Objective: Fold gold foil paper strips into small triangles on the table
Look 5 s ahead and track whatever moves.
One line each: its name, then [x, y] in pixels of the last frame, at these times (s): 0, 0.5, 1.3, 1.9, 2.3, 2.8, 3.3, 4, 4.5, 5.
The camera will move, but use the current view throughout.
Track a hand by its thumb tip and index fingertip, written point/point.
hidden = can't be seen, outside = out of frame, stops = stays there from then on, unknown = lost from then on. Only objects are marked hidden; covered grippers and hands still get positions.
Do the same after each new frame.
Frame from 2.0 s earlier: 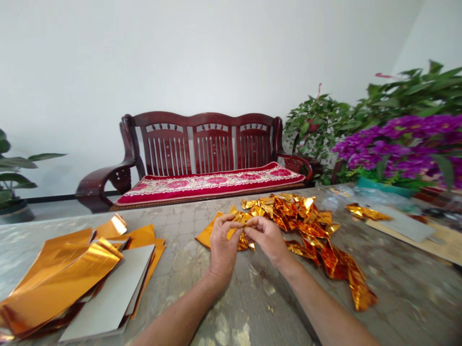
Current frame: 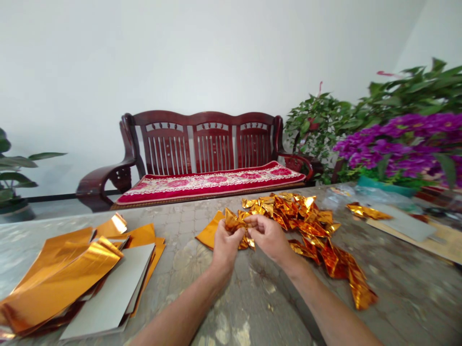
folded gold foil piece: [237, 222] [241, 226] [244, 226] [244, 228] [244, 230] [244, 231] [246, 231] [246, 230] [258, 224] [264, 225]
left hand: [245, 227]/[238, 223] [244, 234]/[240, 223] [244, 234]/[247, 223] [237, 223]/[242, 228] [242, 225]/[243, 228] [242, 227]/[244, 231] [242, 229]/[246, 232] [238, 231]/[244, 228] [229, 232]/[236, 224] [232, 235]/[234, 223]
right hand: [249, 230]/[243, 221] [251, 222]/[247, 222] [251, 221]/[250, 224] [250, 223]/[248, 226] [249, 223]/[247, 226] [248, 223]/[245, 225] [249, 223]/[245, 226] [250, 222]/[246, 223] [261, 218]/[257, 219] [271, 217]/[266, 215]

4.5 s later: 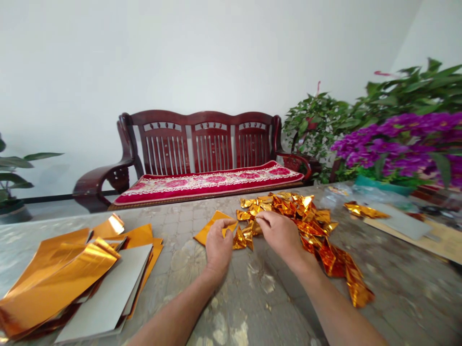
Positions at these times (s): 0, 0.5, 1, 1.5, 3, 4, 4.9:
gold foil sheet with white back: [212, 228] [212, 228] [217, 229] [222, 229] [213, 223] [204, 244] [215, 244]
left hand: [228, 232]/[234, 224] [230, 235]/[232, 223] [231, 229]/[232, 221] [236, 230]/[237, 221] [214, 230]/[218, 223] [205, 239]/[208, 247] [199, 259]/[209, 244]
right hand: [260, 218]/[255, 218] [269, 217]/[264, 214] [244, 243]/[243, 248] [254, 236]/[251, 238] [247, 241]/[242, 242] [233, 257]/[224, 247] [235, 254]/[223, 254]

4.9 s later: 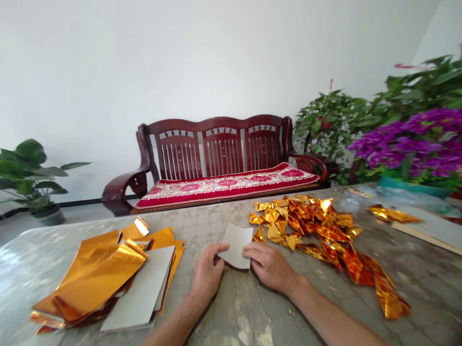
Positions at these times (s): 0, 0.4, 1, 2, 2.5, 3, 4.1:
left hand: [219, 261]/[228, 247] [220, 260]/[228, 254] [224, 262]/[230, 256] [223, 268]/[232, 263] [228, 268]/[234, 266] [227, 262]/[230, 262] [225, 256]/[222, 263]
right hand: [254, 257]/[242, 257] [254, 260]/[241, 260] [255, 262]/[243, 262] [255, 265]/[243, 264] [253, 262]/[248, 265] [250, 260]/[250, 264] [250, 252]/[254, 259]

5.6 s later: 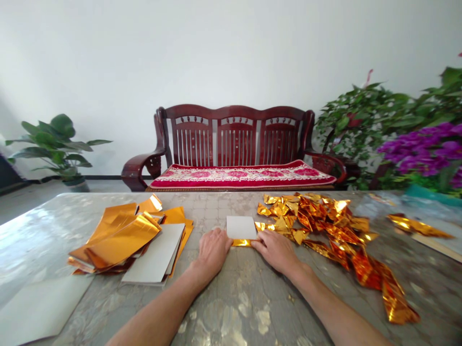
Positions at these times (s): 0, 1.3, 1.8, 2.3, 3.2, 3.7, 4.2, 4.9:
left hand: [229, 237]/[225, 242] [238, 249]/[240, 249] [237, 253]/[241, 250] [231, 255]/[234, 254] [231, 253]/[235, 250] [231, 254]/[233, 257] [230, 254]/[235, 254] [235, 250]/[234, 252]
right hand: [253, 240]/[260, 246] [255, 240]/[259, 244] [252, 247]/[247, 247] [261, 246]/[258, 251] [258, 249]/[252, 244] [274, 229]/[267, 218] [275, 228]/[269, 216] [261, 241]/[261, 242]

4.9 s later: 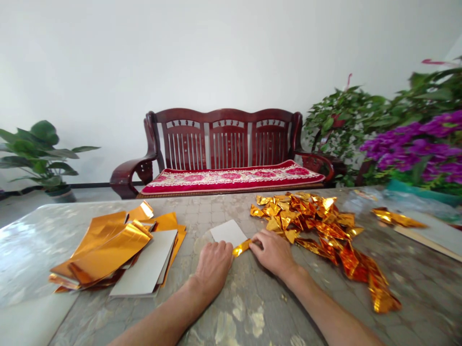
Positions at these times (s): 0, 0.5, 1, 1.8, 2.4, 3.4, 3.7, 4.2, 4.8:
left hand: [229, 253]/[227, 255] [235, 255]/[230, 258] [234, 246]/[239, 230] [229, 244]/[233, 243] [232, 247]/[231, 254] [227, 245]/[221, 254] [226, 245]/[220, 251] [226, 245]/[220, 249] [228, 246]/[227, 241]
right hand: [253, 242]/[254, 244] [246, 243]/[246, 242] [247, 243]/[242, 232] [245, 244]/[247, 248] stops

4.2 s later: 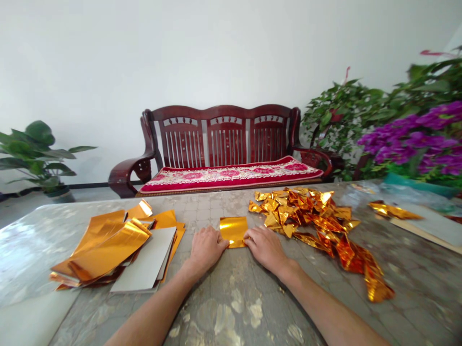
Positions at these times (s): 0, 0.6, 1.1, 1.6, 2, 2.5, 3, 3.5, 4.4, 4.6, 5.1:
gold foil sheet with white back: [234, 232] [234, 232] [234, 230] [234, 231] [228, 231] [230, 234] [227, 234] [226, 237] [226, 243] [232, 239] [238, 234]
left hand: [225, 240]/[219, 244] [227, 241]/[227, 236] [229, 256]/[234, 251] [227, 257]/[232, 250] [226, 257]/[230, 255] [235, 258]/[237, 258] [234, 254]/[233, 254] [235, 252]/[234, 256] [229, 244]/[237, 237] [226, 236]/[227, 239] [228, 239]/[231, 241]
right hand: [246, 239]/[246, 241] [246, 240]/[246, 241] [241, 246]/[239, 247] [250, 252]/[244, 250] [259, 243]/[254, 244] [255, 237]/[248, 231] [253, 240]/[245, 228] [249, 240]/[243, 225] [240, 244]/[239, 222] [241, 243]/[239, 228] [249, 235]/[244, 238]

